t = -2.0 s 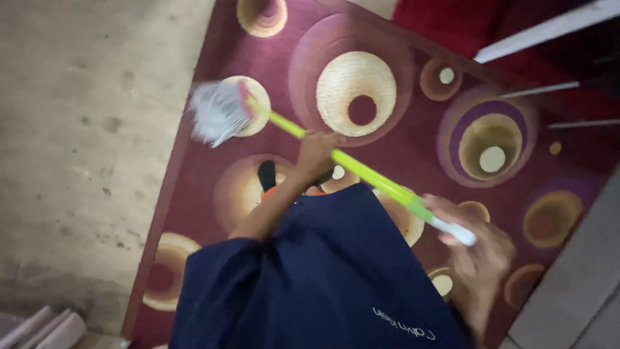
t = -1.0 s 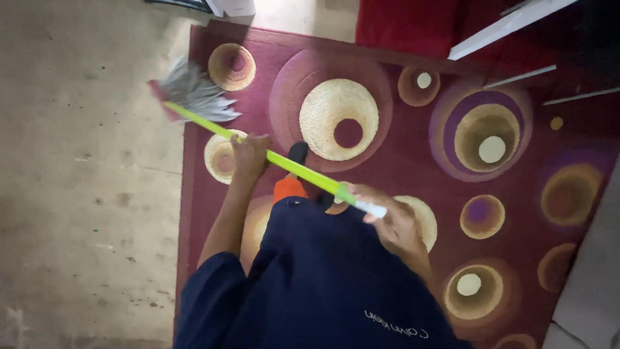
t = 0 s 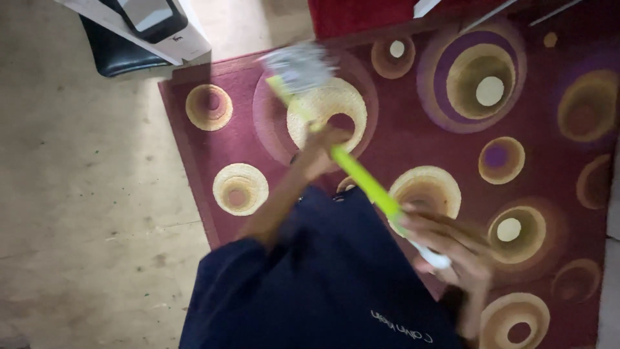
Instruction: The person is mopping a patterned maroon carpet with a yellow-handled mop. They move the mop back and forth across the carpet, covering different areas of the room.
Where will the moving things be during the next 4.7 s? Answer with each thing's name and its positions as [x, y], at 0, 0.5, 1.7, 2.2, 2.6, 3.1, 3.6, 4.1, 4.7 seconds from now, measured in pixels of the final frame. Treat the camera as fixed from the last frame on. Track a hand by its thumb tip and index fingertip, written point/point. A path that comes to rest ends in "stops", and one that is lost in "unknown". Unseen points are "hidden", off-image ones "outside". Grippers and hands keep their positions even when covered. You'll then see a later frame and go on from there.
yellow-handled string mop: [337, 153] [336, 174] [399, 168] [600, 132] [518, 102] [588, 109] [497, 124] outside outside
left hand: [348, 153]/[351, 141] [334, 178]/[335, 170] [369, 168]/[371, 161] [540, 137]/[548, 143] [463, 114]/[466, 117] [534, 119]/[537, 126] [430, 145]/[434, 138] [564, 173]/[574, 165] [582, 166]/[592, 161]
right hand: [410, 265]/[408, 234] [457, 247]/[451, 229] [546, 244]/[543, 230] outside outside outside outside outside outside

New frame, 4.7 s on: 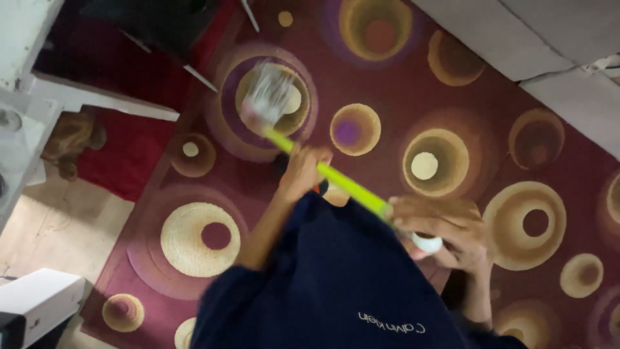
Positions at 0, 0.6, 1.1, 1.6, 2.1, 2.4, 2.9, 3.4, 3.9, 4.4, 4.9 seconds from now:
yellow-handled string mop: [322, 169] [348, 102] [463, 32] outside [473, 61] outside [342, 14] [493, 77] [395, 3] [512, 113] [560, 107]
left hand: [329, 168]/[327, 161] [349, 129]/[347, 124] [456, 80]/[456, 86] [322, 19]/[332, 9] [462, 110]/[464, 112] [433, 37]/[451, 50] [328, 49]/[336, 40] [481, 98]/[485, 112] [359, 44]/[369, 44] [444, 138]/[466, 138] [480, 123]/[486, 130]
right hand: [408, 247]/[389, 220] [483, 114]/[463, 97] [478, 24]/[472, 23] [424, 12]/[418, 3] [483, 45]/[494, 36] outside [444, 35]/[443, 20] [513, 165]/[534, 131] [461, 29]/[466, 10] outside/[619, 150] outside

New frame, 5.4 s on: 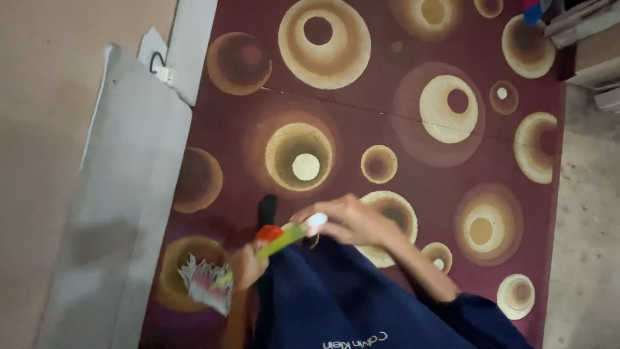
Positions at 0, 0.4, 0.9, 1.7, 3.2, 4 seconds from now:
yellow-handled string mop: [258, 255] [259, 140] [260, 169] outside [307, 312] outside
left hand: [265, 253]/[268, 245] [278, 131]/[282, 126] [262, 181]/[267, 174] outside [300, 301]/[303, 307] outside
right hand: [310, 234]/[297, 221] [281, 254]/[276, 230] [293, 253]/[293, 230] outside outside outside

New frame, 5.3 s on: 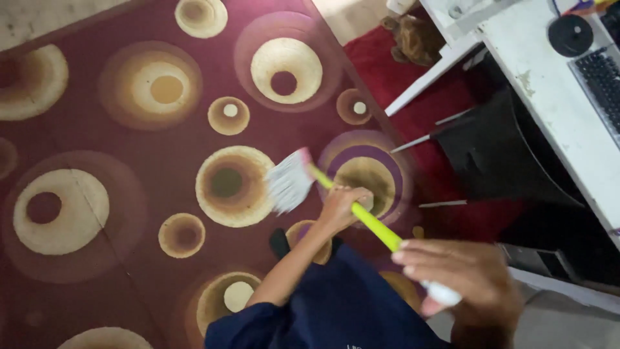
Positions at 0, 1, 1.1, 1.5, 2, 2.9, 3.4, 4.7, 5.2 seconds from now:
yellow-handled string mop: [356, 208] [286, 199] [331, 173] [408, 100] [322, 133] [374, 25] [359, 63] outside outside
left hand: [360, 209]/[366, 201] [283, 216]/[291, 201] [324, 198]/[332, 183] [398, 118]/[404, 116] [300, 161]/[307, 152] [366, 70]/[366, 63] [341, 106]/[348, 100] [385, 33]/[388, 24] [322, 25]/[327, 21]
right hand: [404, 303]/[404, 263] [365, 189]/[356, 174] [416, 179]/[406, 158] [421, 166]/[427, 142] [416, 108]/[413, 95] [438, 7]/outside [465, 9]/[455, 6] outside outside

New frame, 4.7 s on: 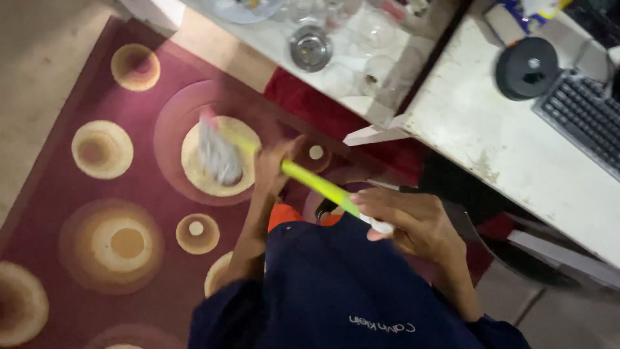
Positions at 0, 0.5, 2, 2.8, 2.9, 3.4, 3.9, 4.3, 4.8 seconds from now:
yellow-handled string mop: [286, 167] [172, 184] [140, 309] [54, 313] [41, 314] outside outside outside outside
left hand: [296, 165]/[294, 152] [224, 182]/[227, 171] [204, 260]/[203, 248] [194, 214]/[192, 203] [183, 233]/[178, 222] [134, 226]/[124, 209] [133, 122]/[133, 114] [87, 216]/[87, 206] [126, 167]/[121, 150]
right hand: [356, 237]/[353, 210] [235, 224]/[217, 203] [204, 275]/[196, 258] outside [122, 339]/[110, 325] [47, 259]/[39, 249] [57, 242]/[13, 234] [6, 249]/outside [57, 240]/[34, 222]

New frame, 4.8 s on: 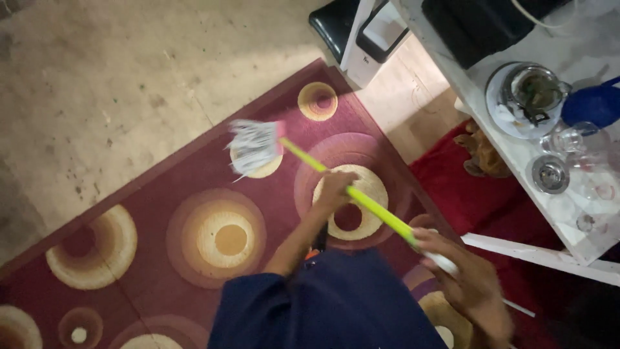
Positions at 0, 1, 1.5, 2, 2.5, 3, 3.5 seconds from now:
yellow-handled string mop: [349, 190] [388, 228] [434, 163] [454, 91] [448, 89] [488, 88] [582, 133]
left hand: [349, 191]/[357, 177] [334, 238]/[339, 231] [418, 163]/[415, 162] [444, 98]/[445, 90] [439, 94]/[436, 85] [466, 117]/[466, 87] [578, 287]/[603, 256]
right hand: [424, 263]/[411, 241] [461, 217]/[455, 204] [584, 200]/outside [575, 207]/[589, 191] [567, 209]/[578, 198] [590, 251]/outside [597, 322]/outside

